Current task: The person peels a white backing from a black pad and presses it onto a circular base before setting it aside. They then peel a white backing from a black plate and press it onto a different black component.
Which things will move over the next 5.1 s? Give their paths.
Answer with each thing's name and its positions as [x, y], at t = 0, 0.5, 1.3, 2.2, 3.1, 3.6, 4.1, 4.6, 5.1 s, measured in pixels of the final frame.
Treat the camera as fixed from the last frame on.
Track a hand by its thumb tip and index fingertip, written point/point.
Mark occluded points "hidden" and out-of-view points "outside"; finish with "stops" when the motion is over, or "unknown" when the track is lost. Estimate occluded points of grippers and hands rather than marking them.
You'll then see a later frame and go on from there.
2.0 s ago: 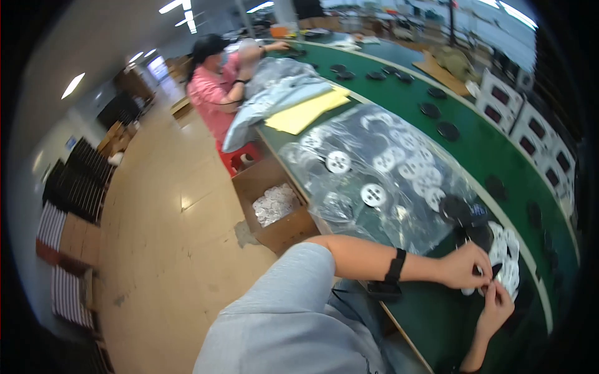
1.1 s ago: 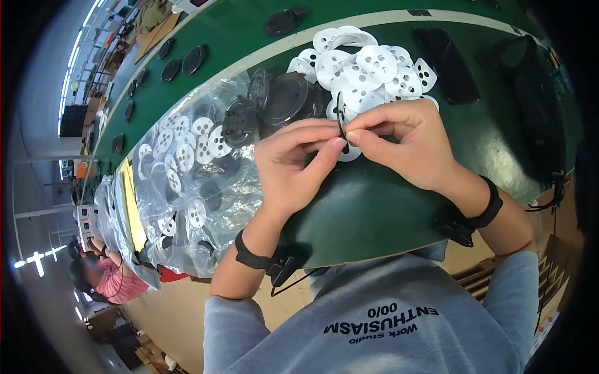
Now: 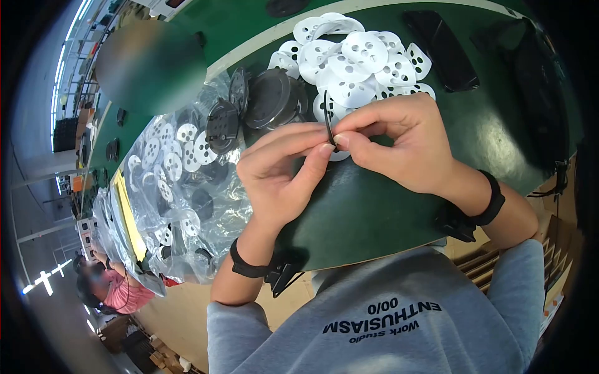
black round pad: [328, 120] [333, 119] [316, 116] [428, 16] [371, 84] [341, 110] [338, 100] [340, 103] [328, 102]
white perforated backing: [330, 118] [336, 123] [349, 85] [382, 60] hidden hidden hidden hidden hidden
smoky round plastic base: [285, 6] [285, 6] [285, 6] outside [270, 81] [312, 106] [328, 103] [328, 114] [328, 117]
left hand: [326, 149]/[325, 137] [331, 155]/[328, 139] [282, 125]/[290, 126] outside [259, 102]/[252, 68] [294, 127]/[268, 79] [305, 153]/[284, 82] [302, 158]/[296, 90] [312, 161]/[299, 94]
right hand: [347, 141]/[341, 135] [350, 143]/[350, 137] [366, 113]/[382, 108] [456, 4]/[429, 5] [399, 119]/[361, 47] [368, 117]/[340, 61] [367, 118]/[337, 56] [372, 116]/[338, 73] [364, 115]/[345, 80]

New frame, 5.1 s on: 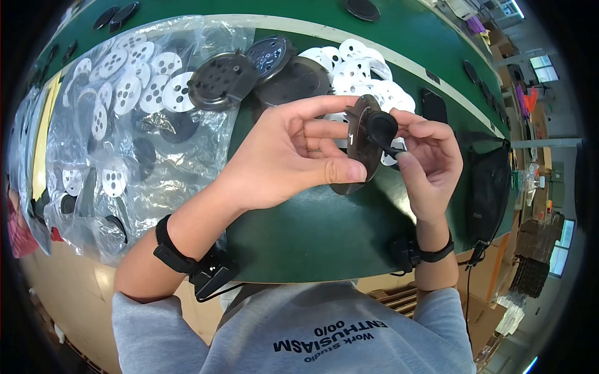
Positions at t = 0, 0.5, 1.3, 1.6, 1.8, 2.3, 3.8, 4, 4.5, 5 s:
black round pad: [382, 131] [391, 128] [390, 125] [365, 135] [350, 138] [328, 139] [388, 26] stops
smoky round plastic base: [363, 140] [373, 135] [374, 135] [358, 135] [348, 136] [329, 135] [387, 27] stops
left hand: [357, 175]/[357, 106] [357, 176]/[354, 107] [355, 173]/[352, 109] [357, 165]/[359, 109] [356, 158]/[353, 110] [359, 166]/[357, 106] [115, 208]/[110, 195] [125, 176]/[108, 109] [132, 128]/[135, 91] [126, 270]/[118, 277]
right hand: [399, 157]/[413, 126] [398, 152]/[405, 127] [392, 154]/[398, 133] [384, 168]/[389, 140] [377, 175]/[379, 143] [379, 158]/[381, 130] [420, 128]/[401, 125] [412, 133]/[394, 129] [399, 145]/[385, 143] [397, 167]/[365, 162]

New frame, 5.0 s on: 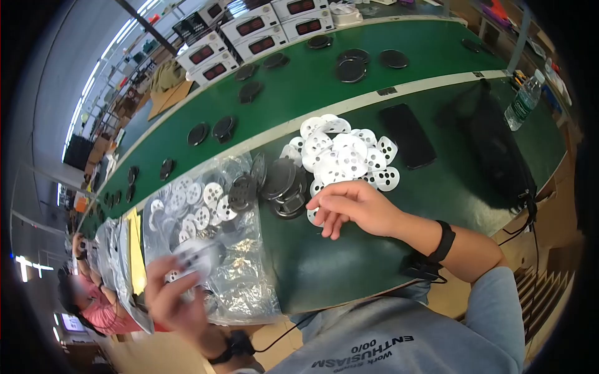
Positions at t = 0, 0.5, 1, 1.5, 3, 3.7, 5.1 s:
black round pad: [197, 260] [320, 192] [317, 187] [317, 190] [317, 190] [321, 194] [319, 200]
white perforated backing: [195, 260] [320, 192] [318, 187] [318, 189] [318, 190] [324, 194] hidden
smoky round plastic base: [167, 169] [167, 169] [167, 169] [167, 169] [167, 169] [167, 169] [233, 124]
left hand: [202, 279]/[195, 270] [308, 203]/[312, 188] [313, 210]/[314, 200] [318, 209]/[319, 201] [316, 209]/[317, 202] [325, 211]/[322, 201] [243, 128]/[233, 116]
right hand: [324, 202]/[311, 208] [331, 188]/[325, 171] [327, 203]/[322, 188] [331, 203]/[326, 194] [330, 206]/[326, 198] [333, 210]/[337, 204] [332, 199]/[331, 192]

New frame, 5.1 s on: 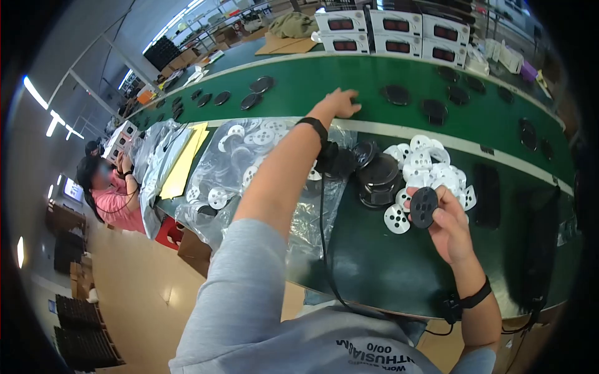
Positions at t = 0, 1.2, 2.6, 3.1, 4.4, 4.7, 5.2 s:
black round pad: [423, 207] [424, 195] [417, 195] [411, 203] stops
smoky round plastic base: [352, 101] [406, 194] [395, 191] [403, 192] [410, 199] stops
left hand: [358, 109]/[352, 93] [396, 216]/[399, 183] [395, 218]/[402, 188] [403, 214]/[404, 193] [401, 204]/[396, 201] stops
right hand: [436, 211]/[433, 206] [433, 201]/[436, 181] [418, 214]/[430, 191] [405, 225]/[417, 203] [424, 205]/[423, 197] stops

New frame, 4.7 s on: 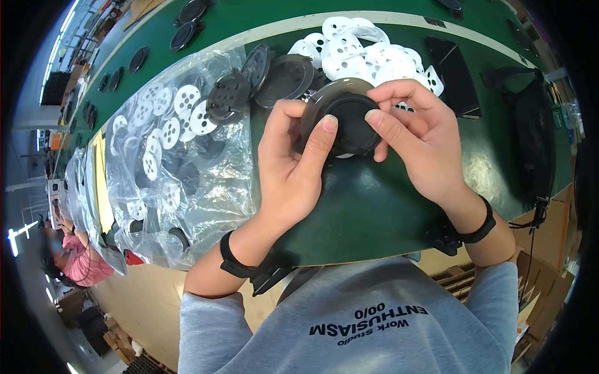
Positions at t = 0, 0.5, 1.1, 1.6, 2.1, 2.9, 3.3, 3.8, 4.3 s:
black round pad: [351, 124] [355, 123] [346, 130] [337, 129] [329, 137] [324, 127] [322, 115] [335, 125] [340, 113]
smoky round plastic base: [342, 117] [347, 116] [338, 123] [329, 121] [321, 129] [321, 125] [319, 114] [330, 126] [334, 114]
left hand: [333, 122]/[322, 121] [332, 125]/[321, 115] [329, 129]/[317, 121] [322, 136]/[307, 123] [327, 135]/[318, 122] [314, 116]/[324, 110] [310, 116]/[313, 106] [328, 122]/[329, 113] [307, 112]/[315, 106]
right hand: [372, 117]/[370, 98] [374, 115]/[373, 96] [369, 122]/[368, 102] [371, 128]/[374, 105] [367, 131]/[377, 106] [360, 126]/[356, 125] [363, 142]/[354, 122] [362, 152]/[364, 147] [371, 142]/[376, 140]

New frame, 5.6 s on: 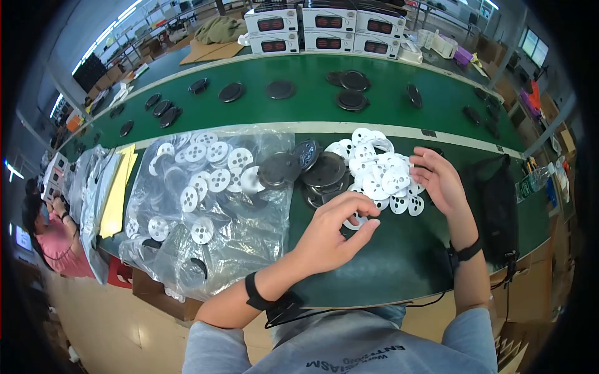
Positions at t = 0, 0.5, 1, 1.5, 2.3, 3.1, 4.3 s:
smoky round plastic base: [353, 80] [353, 80] [359, 84] [358, 57] [287, 168] stops
black pad with white backing: hidden hidden hidden hidden hidden [169, 258] [371, 189]
left hand: [373, 226]/[376, 213] [359, 85]/[353, 76] [367, 90]/[361, 74] [363, 60]/[356, 58] [211, 205]/[199, 213] [191, 261]/[180, 245] [354, 195]/[358, 187]
right hand: [429, 155]/[420, 154] [435, 170]/[432, 171] [436, 172]/[436, 169] [439, 171]/[439, 169] [420, 185]/[419, 186] [413, 190]/[410, 191] [388, 201]/[388, 194]

